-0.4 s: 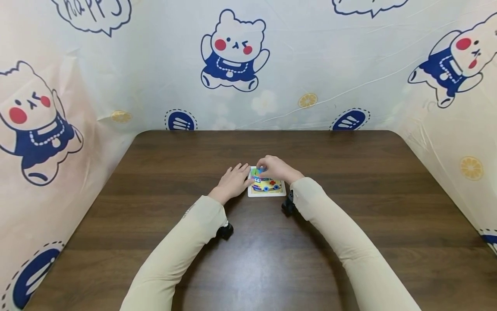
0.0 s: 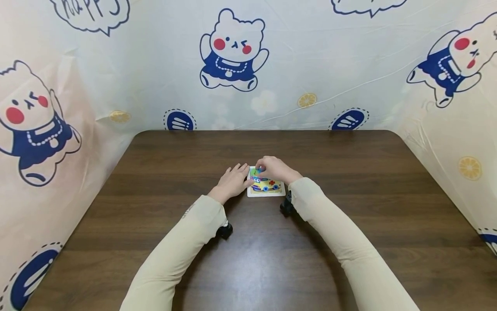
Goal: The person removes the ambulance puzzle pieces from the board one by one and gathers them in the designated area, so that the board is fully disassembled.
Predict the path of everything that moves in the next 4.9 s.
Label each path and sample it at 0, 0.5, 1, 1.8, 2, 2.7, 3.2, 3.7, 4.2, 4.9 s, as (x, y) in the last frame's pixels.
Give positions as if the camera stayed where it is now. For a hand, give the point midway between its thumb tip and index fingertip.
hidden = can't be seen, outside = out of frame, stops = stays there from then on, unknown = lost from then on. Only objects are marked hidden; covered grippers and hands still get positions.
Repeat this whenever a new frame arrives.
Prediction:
green corner puzzle piece: (255, 172) (255, 171) (255, 171) (275, 162) (280, 164) (293, 171) (294, 172) (293, 172) (293, 172) hidden
right hand: (249, 174) (250, 172) (249, 169) (270, 161) (277, 162) (290, 169) (290, 169) (283, 163) (266, 166) (259, 173)

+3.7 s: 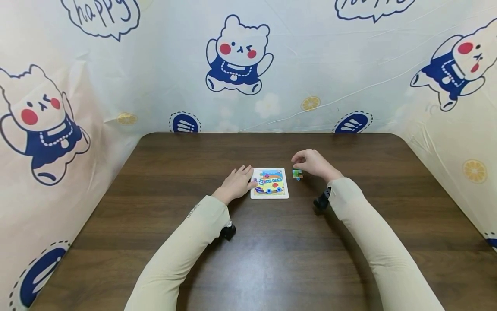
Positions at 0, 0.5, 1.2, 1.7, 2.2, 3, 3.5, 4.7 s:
blue and red edge puzzle piece: (268, 174) (268, 174) (268, 174) (268, 174) (268, 174) (267, 172) (268, 173) (276, 166)
right hand: (286, 165) (270, 168) (263, 175) (262, 176) (263, 175) (264, 173) (264, 173) (272, 167)

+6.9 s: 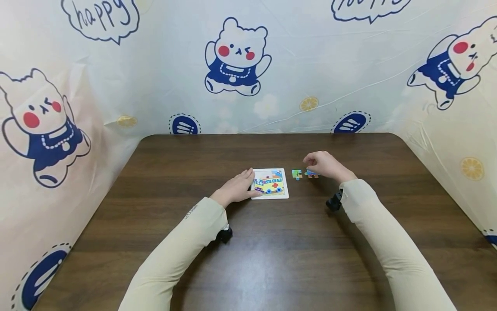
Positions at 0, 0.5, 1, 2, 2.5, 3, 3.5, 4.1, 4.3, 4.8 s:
blue and orange corner puzzle piece: (277, 174) (277, 174) (277, 174) (277, 174) (277, 174) (277, 173) (279, 171) (293, 165) (298, 164) (315, 166)
right hand: (299, 166) (281, 168) (271, 176) (269, 180) (269, 180) (268, 177) (270, 173) (285, 167) (292, 166) (309, 167)

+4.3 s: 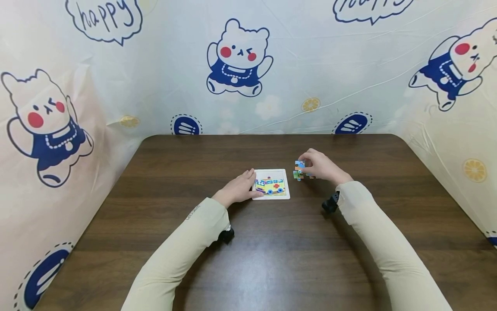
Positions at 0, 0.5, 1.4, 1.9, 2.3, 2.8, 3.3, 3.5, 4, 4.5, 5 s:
blue and orange corner puzzle piece: (300, 165) (316, 167) (330, 173) stops
right hand: (293, 167) (311, 168) (324, 174) (325, 174) (323, 169) (314, 164) (302, 162) (296, 161) (278, 166) (264, 176) (257, 183)

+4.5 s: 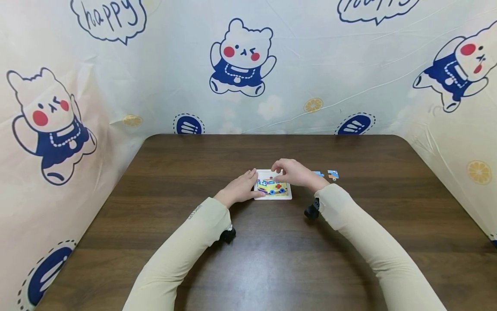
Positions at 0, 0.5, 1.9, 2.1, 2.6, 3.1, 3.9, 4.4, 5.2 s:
ambulance windshield puzzle piece: (262, 183) (262, 183) (262, 183) (263, 182) (262, 182) (263, 183) (266, 179) (286, 173) (304, 184)
right hand: (266, 176) (259, 183) (258, 183) (258, 183) (258, 181) (259, 182) (261, 177) (281, 171) (300, 181)

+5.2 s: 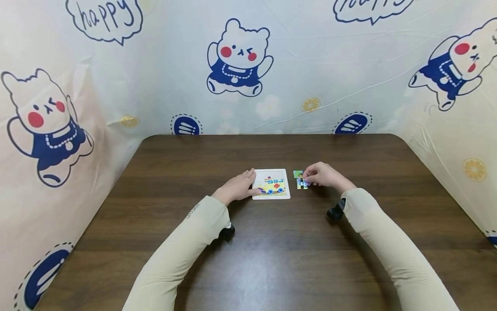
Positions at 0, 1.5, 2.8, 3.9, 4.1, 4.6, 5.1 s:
yellow ambulance side-window puzzle piece: (269, 182) (269, 182) (269, 182) (270, 182) (270, 181) (271, 180) (282, 174)
right hand: (298, 180) (288, 174) (262, 182) (262, 181) (264, 179) (265, 178) (277, 171)

